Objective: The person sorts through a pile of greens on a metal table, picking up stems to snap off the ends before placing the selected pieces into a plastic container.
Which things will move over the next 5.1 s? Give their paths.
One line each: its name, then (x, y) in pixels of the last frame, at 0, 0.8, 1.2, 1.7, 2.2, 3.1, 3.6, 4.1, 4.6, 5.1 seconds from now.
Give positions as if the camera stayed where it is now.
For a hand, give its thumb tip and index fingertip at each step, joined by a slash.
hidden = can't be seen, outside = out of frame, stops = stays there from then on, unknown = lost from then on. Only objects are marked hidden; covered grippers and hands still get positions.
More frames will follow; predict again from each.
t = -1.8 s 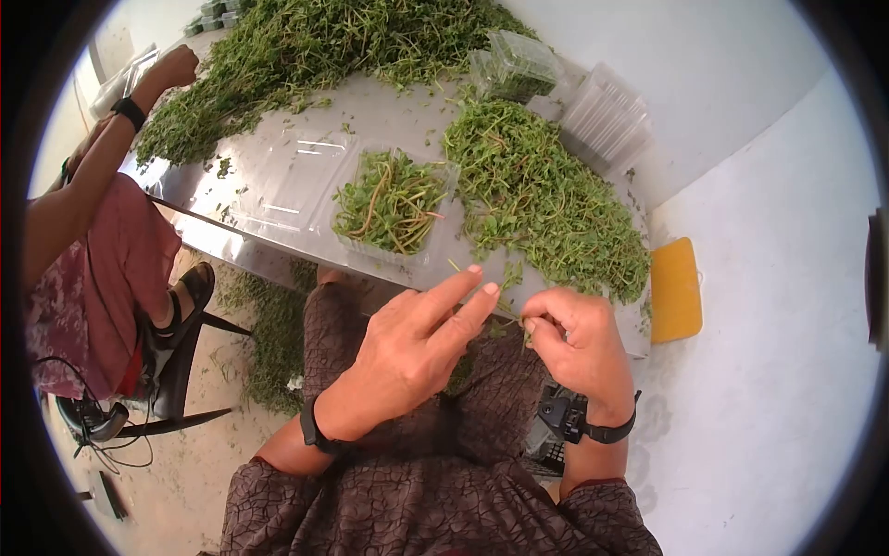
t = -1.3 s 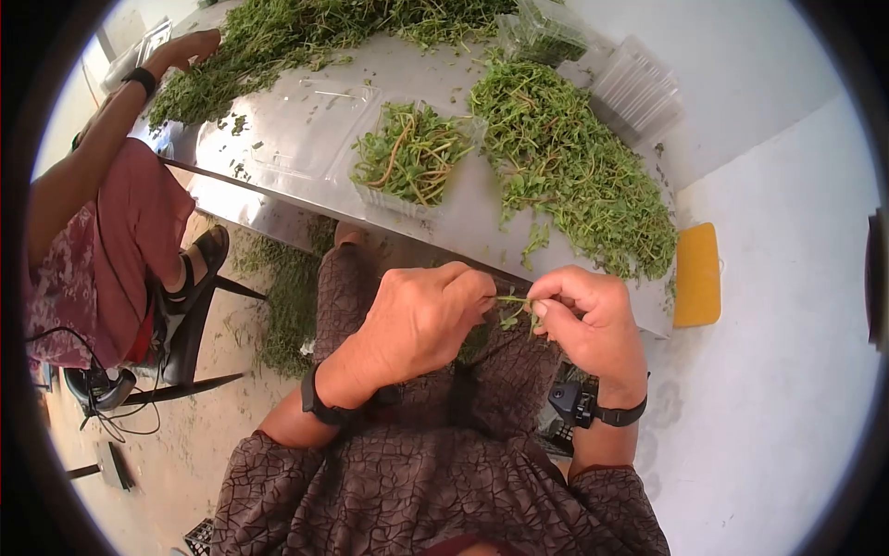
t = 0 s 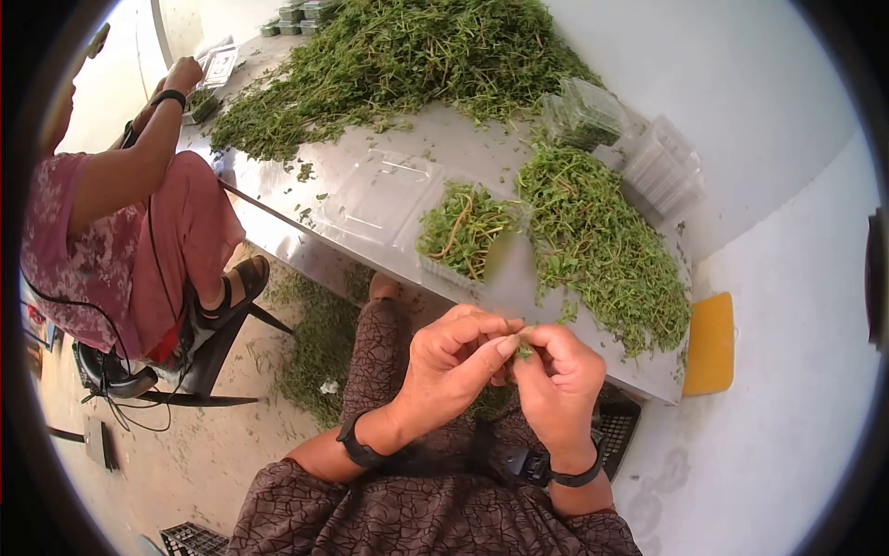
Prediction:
thin green leafy stem: (520, 342) (451, 198) hidden hidden hidden hidden hidden hidden hidden hidden
left hand: (504, 336)/(516, 331) (440, 205)/(445, 196) (488, 364)/(485, 362) (468, 358)/(466, 360) (456, 358)/(457, 364) (460, 367)/(458, 370) stops
right hand: (515, 345)/(515, 337) (562, 349)/(554, 344) (602, 315)/(603, 301) (572, 276)/(561, 248) (629, 242)/(628, 236) (590, 268)/(585, 255) (602, 260)/(598, 251) (592, 267)/(584, 252) (605, 218)/(601, 203) (580, 230)/(590, 228)

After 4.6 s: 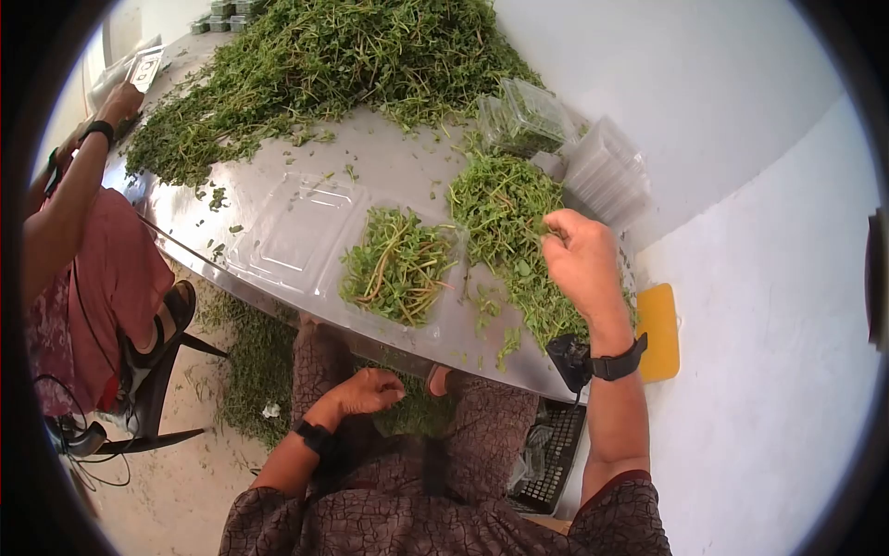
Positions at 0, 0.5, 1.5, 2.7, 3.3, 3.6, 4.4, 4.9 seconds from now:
long pale stem with leaves: hidden hidden (576, 303) (390, 322) (390, 322) (401, 310) (493, 290) (452, 384)
left hand: (401, 395)/(400, 395) (402, 396)/(400, 396) (401, 395)/(398, 395) (401, 396)/(399, 395) (395, 396)/(395, 394) (390, 397)/(391, 394) (376, 407)/(389, 383) (446, 414)/(457, 386)
right hand: (549, 237)/(544, 220) (520, 248)/(531, 246) (577, 285)/(573, 275) (547, 240)/(550, 226) (416, 343)/(381, 304) (409, 326)/(393, 311) (500, 315)/(499, 299) (472, 405)/(472, 394)

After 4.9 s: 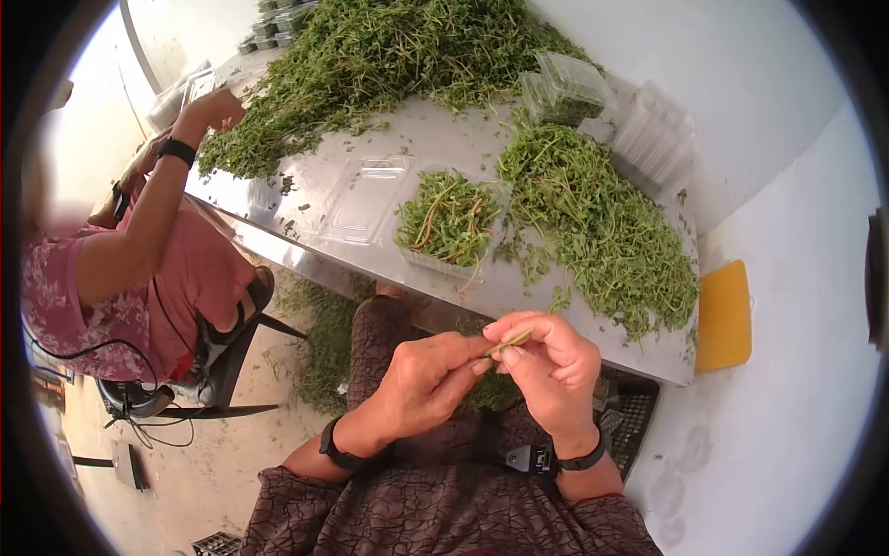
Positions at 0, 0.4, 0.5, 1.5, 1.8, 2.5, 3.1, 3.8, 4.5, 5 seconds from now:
long pale stem with leaves: (504, 345) (478, 368) (478, 370) (495, 356) (422, 211) hidden hidden hidden hidden hidden
left hand: (483, 361)/(494, 333) (474, 386)/(478, 378) (470, 387)/(476, 380) (483, 357)/(506, 356) (414, 231)/(429, 211) (450, 289)/(457, 249) (445, 270)/(460, 257) (452, 280)/(454, 259) (435, 244)/(456, 227) (439, 265)/(475, 242)
right hand: (505, 350)/(504, 338) (502, 380)/(497, 358) (503, 388)/(496, 368) (516, 359)/(508, 349) (515, 361)/(508, 353) (525, 378)/(519, 376) (517, 381)/(512, 378) stops

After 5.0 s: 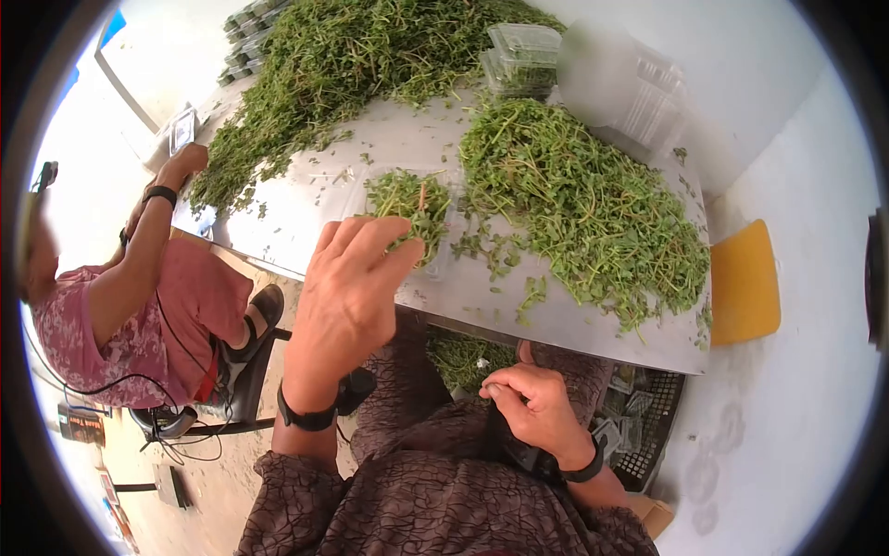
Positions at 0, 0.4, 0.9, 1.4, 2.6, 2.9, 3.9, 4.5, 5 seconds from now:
small bunch of leafy sprigs: hidden hidden hidden (499, 269) (457, 338) (461, 343) (456, 350) (470, 336) (431, 321)
slender green sprig: hidden hidden hidden hidden hidden hidden (539, 173) (510, 239) (440, 324)
left hand: (381, 275)/(413, 247) (492, 282)/(519, 235) (493, 274)/(507, 242) (486, 275)/(498, 264) (447, 335)/(468, 343) (450, 344)/(477, 353) (451, 347)/(470, 352) (463, 327)/(483, 333) (448, 328)/(477, 317)
right hand: (489, 388)/(487, 385) (497, 398)/(495, 393) (500, 405)/(496, 401) (503, 403)/(498, 400) (535, 308)/(526, 302) (466, 356)/(461, 353) (558, 185)/(565, 187) (536, 242)/(541, 261) (453, 354)/(470, 357)

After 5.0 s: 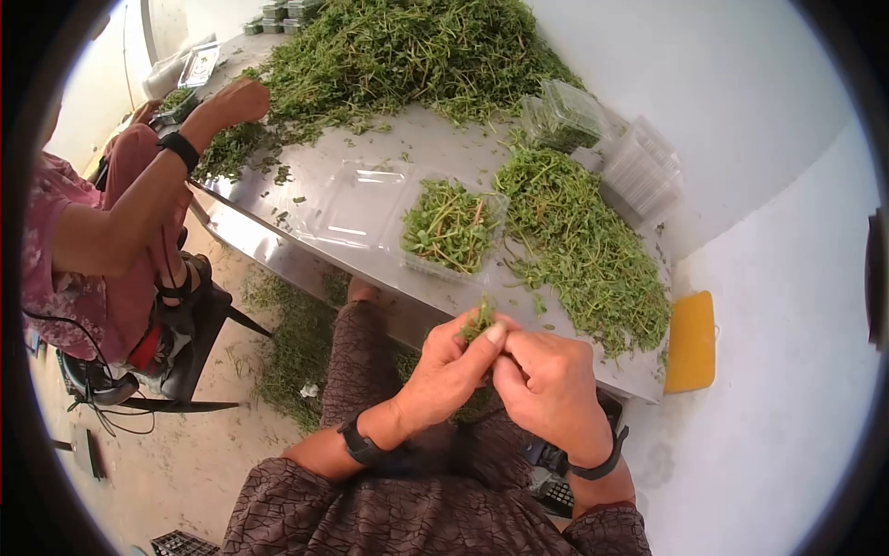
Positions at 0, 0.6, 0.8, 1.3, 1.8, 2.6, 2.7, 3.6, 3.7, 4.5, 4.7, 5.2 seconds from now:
clear plastic clamshell container of greens: (424, 220) (424, 220) (424, 220) (424, 220) (424, 220) (437, 241) (442, 250) (449, 252) (449, 251) (445, 258) (449, 255) (452, 254)
small bunch of leafy sprigs: (479, 324) (341, 198) (379, 181) hidden hidden hidden hidden hidden hidden hidden hidden hidden
slender green sprig: (488, 328) (352, 211) (384, 190) hidden hidden hidden hidden hidden hidden hidden hidden hidden
left hand: (501, 331)/(516, 327) (357, 185)/(389, 202) (396, 174)/(419, 174) (424, 236)/(486, 187) (387, 244)/(405, 205) (415, 295)/(434, 281) (422, 310)/(438, 292) (466, 335)/(479, 284) (465, 338)/(478, 288) (385, 319)/(404, 287) (389, 313)/(411, 285) (391, 317)/(412, 287)
right hand: (498, 356)/(513, 359) (497, 334)/(498, 330) (503, 335)/(504, 331) (508, 335)/(509, 334) (500, 316)/(504, 279) (506, 309)/(503, 279) (518, 320)/(513, 291) (498, 295)/(508, 265) (498, 281)/(512, 253) (476, 317)/(484, 279) (469, 314)/(476, 284) (450, 306)/(462, 268)

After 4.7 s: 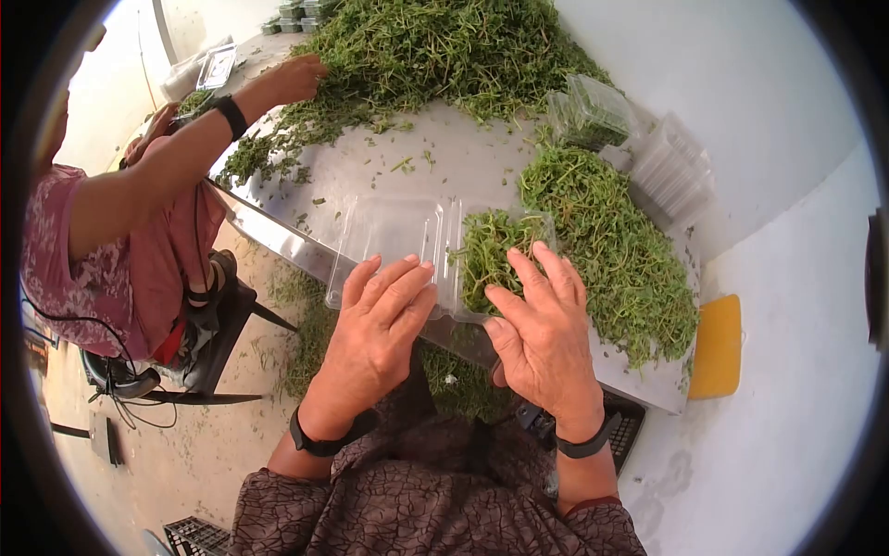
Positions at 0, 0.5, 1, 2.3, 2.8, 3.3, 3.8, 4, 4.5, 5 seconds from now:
left hand: (407, 319)/(429, 291) (408, 323)/(430, 293) (427, 337)/(435, 296) (456, 308)/(487, 282) (430, 302)/(462, 274) (426, 311)/(455, 280) (420, 313)/(456, 281) (420, 312)/(457, 278) (416, 318)/(442, 292) (424, 325)/(449, 299)
right hand: (488, 322)/(497, 291) (469, 314)/(482, 274) (536, 306)/(542, 271) (599, 279)/(605, 252) (632, 292)/(629, 267) (629, 267)/(624, 270) (616, 282)/(619, 270) (619, 286)/(617, 269) (634, 295)/(631, 294) (600, 321)/(611, 312)

